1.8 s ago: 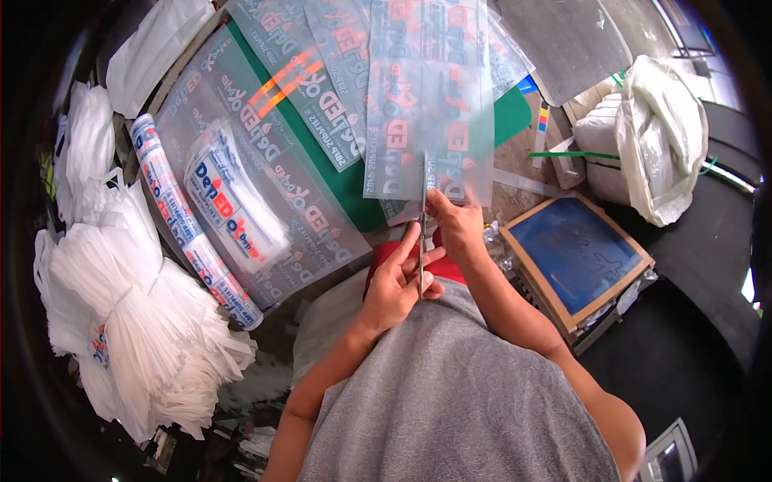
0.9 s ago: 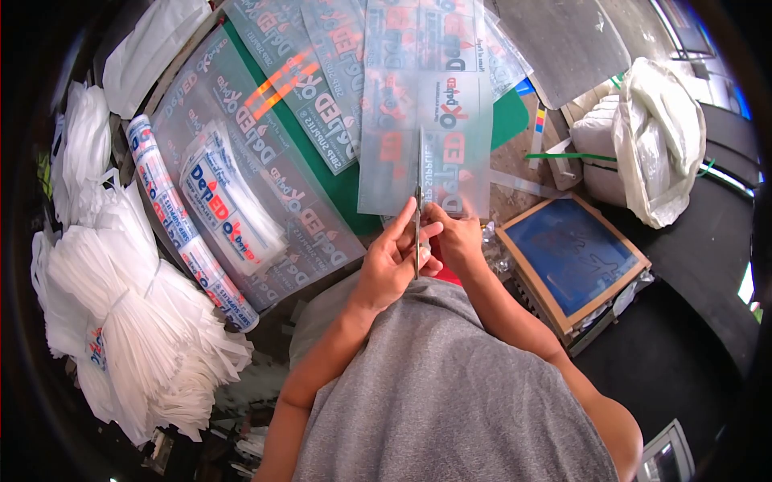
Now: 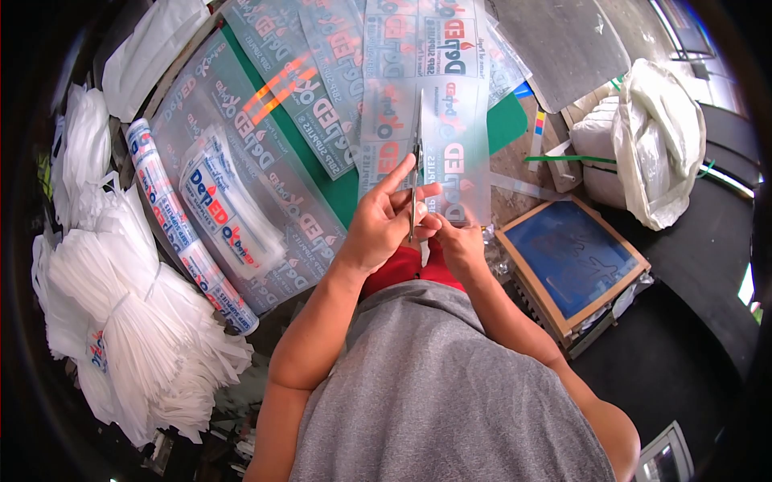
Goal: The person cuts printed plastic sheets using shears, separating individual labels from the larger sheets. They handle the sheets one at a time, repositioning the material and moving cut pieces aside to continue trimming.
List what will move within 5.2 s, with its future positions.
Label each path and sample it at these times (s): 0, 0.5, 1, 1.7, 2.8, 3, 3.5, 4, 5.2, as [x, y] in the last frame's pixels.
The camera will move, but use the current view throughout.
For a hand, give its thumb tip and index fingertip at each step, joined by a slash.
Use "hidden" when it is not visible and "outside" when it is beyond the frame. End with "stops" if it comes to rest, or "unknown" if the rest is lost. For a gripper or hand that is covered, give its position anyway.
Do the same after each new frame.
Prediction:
long metal shears: [417, 155] [422, 146] [425, 140] [427, 129] [425, 111] [422, 109] [418, 107] [419, 102] [414, 64]
left hand: [421, 201]/[411, 156] [429, 191]/[417, 147] [433, 185]/[421, 142] [434, 173]/[422, 129] [432, 149]/[420, 108] [428, 150]/[416, 108] [424, 147]/[414, 106] [432, 140]/[416, 101] [427, 99]/[411, 65]
right hand: [435, 209]/[437, 201] [435, 211]/[438, 207] [435, 213]/[436, 210] [437, 216]/[439, 216] [436, 216]/[438, 214] [435, 215]/[438, 213] [435, 215]/[437, 212] stops

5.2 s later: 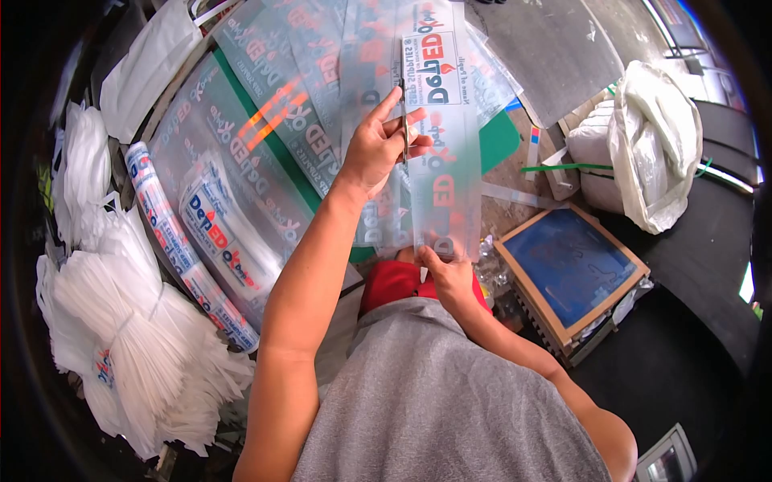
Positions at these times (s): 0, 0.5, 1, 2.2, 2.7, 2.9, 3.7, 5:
long metal shears: [402, 90] [399, 71] [396, 30] [313, 244] [295, 225] [309, 230] [311, 243] [274, 251]
narrow printed plastic label sheet: [422, 120] [426, 117] [432, 122] [366, 146] [354, 136] [356, 130] [374, 159] [366, 269]
left hand: [415, 126]/[399, 90] [412, 104]/[393, 73] [406, 48]/[392, 24] [338, 280]/[311, 243] [323, 252]/[286, 223] [332, 253]/[297, 226] [343, 255]/[331, 244] [306, 281]/[281, 236]
right hand: [422, 245]/[425, 235] [422, 241]/[425, 235] [431, 249]/[432, 245] [365, 237]/[360, 236] [405, 225]/[422, 217] [394, 221]/[404, 223] [401, 235]/[402, 222] [386, 237]/[391, 219]

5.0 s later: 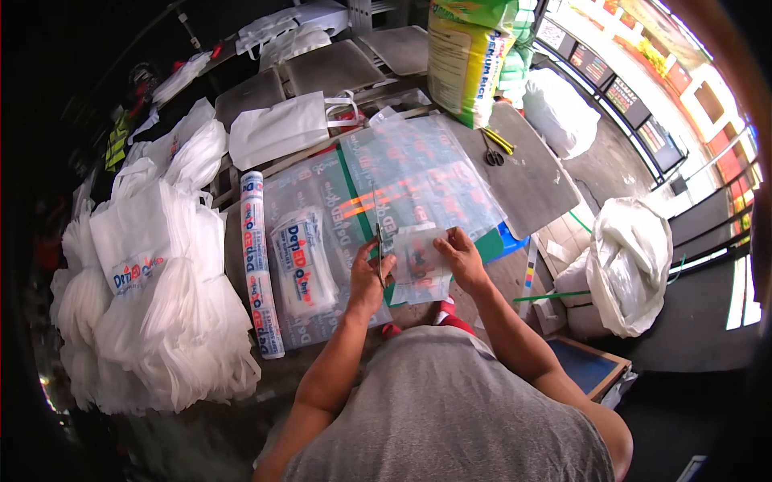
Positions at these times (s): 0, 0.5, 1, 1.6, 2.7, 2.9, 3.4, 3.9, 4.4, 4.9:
long metal shears: [379, 239] [366, 225] [360, 221] [359, 219] [358, 215] [354, 214] [359, 215] [369, 216] [369, 220] [362, 221]
left hand: [392, 254]/[381, 238] [387, 248]/[364, 221] [389, 256]/[355, 220] [388, 256]/[358, 222] [377, 243]/[362, 213] [372, 239]/[361, 211] [374, 237]/[364, 217] [388, 245]/[370, 214] [392, 253]/[370, 218] [389, 254]/[360, 219]
right hand: [436, 239]/[437, 237] [440, 234]/[442, 235] [452, 242]/[457, 237] [453, 239]/[456, 237] [450, 237]/[450, 232] [444, 242]/[447, 233] [443, 236]/[447, 234] [439, 239]/[445, 239] [441, 242]/[448, 238] [435, 259]/[432, 233]

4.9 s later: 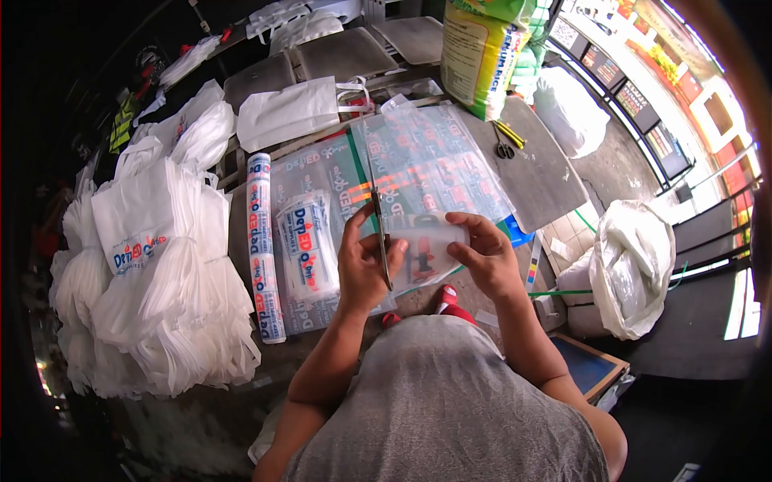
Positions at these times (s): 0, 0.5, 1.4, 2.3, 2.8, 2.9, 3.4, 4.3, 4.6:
long metal shears: [376, 202] [411, 290] [447, 284] [447, 287] [441, 296] [448, 294] [401, 235] [514, 198] [526, 219]
narrow printed plastic label sheet: [426, 251] [504, 208] [504, 223] [499, 246] [496, 265] [499, 264] [449, 277] [585, 245] [578, 245]
left hand: [404, 237]/[374, 200] [402, 335]/[407, 282] [425, 333]/[438, 275] [423, 335]/[442, 275] [419, 338]/[445, 284] [420, 343]/[444, 285] [401, 246]/[418, 237] [546, 227]/[529, 198] [555, 243]/[539, 216]
right hand: [450, 244]/[447, 218] [527, 211]/[511, 180] [536, 224]/[506, 197] [523, 243]/[488, 215] [516, 260]/[482, 229] [514, 258]/[483, 226] [480, 295]/[452, 278] [603, 205]/[604, 187] [581, 189]/[581, 172]

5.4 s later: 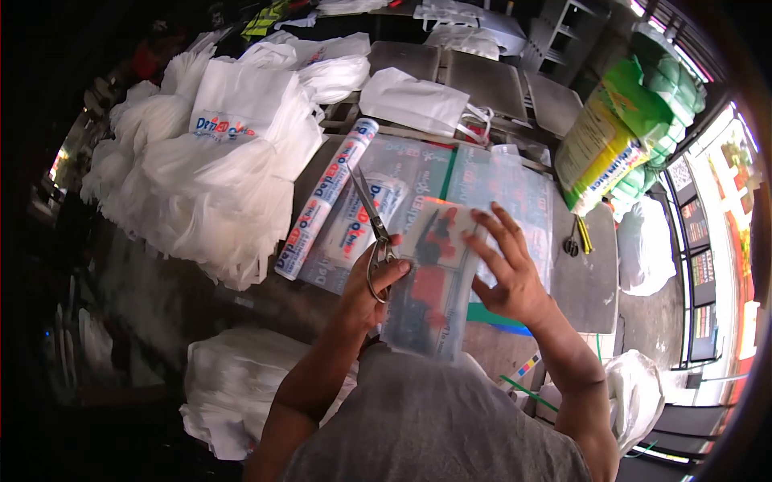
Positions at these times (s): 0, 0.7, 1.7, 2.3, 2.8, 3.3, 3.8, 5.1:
long metal shears: [378, 227] [286, 260] [431, 282] [456, 305] [464, 305] [481, 290] [464, 299] [446, 297]
narrow printed plastic label sheet: [431, 277] [365, 220] stops
wide printed plastic label sheet: [501, 199] [501, 199] [501, 199] [510, 226] [510, 226] [510, 223] [505, 222] [484, 241]
left hand: [405, 264]/[401, 236] [300, 276]/[299, 263] [440, 296]/[432, 286] [463, 316]/[453, 303] [466, 309]/[461, 304] [478, 300]/[474, 291] [468, 308]/[461, 297] [449, 316]/[443, 295]
right hand: [487, 263]/[477, 221] [361, 225]/[366, 231] [543, 292]/[554, 295] [546, 290]/[552, 292] [534, 304]/[532, 312] [518, 285]/[503, 293] [502, 270]/[495, 273] [465, 275]/[462, 274]

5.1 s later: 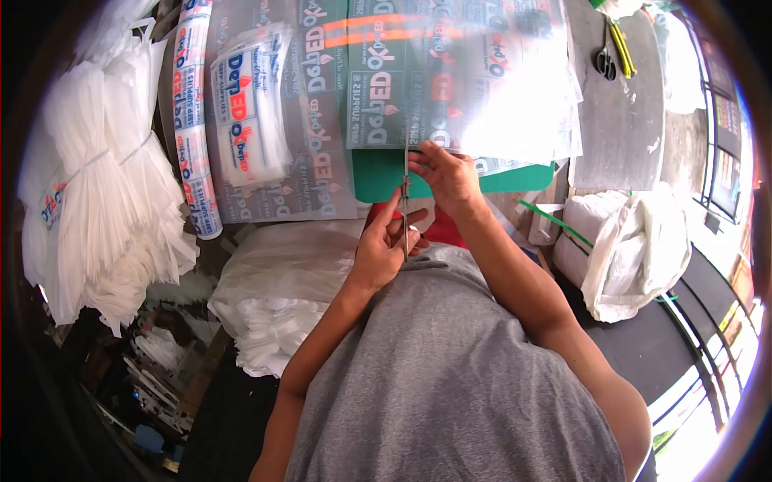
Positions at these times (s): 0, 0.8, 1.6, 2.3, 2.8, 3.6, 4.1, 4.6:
long metal shears: [405, 193] [404, 187] [407, 176] [408, 124] [413, 83] [418, 67] [412, 55] [410, 40]
wide printed plastic label sheet: [452, 66] [446, 73] [450, 84] [456, 84] [458, 83] [459, 77] stops
left hand: [416, 230]/[401, 187] [414, 233]/[396, 189] [414, 221]/[401, 178] [418, 166]/[402, 125] [424, 119]/[408, 85] [437, 104]/[412, 73] [427, 91]/[407, 60] [422, 73]/[404, 44]
right hand: [429, 142]/[424, 139] [419, 143]/[421, 133] [421, 152]/[424, 144] [421, 157]/[421, 150] [421, 156]/[421, 151] stops

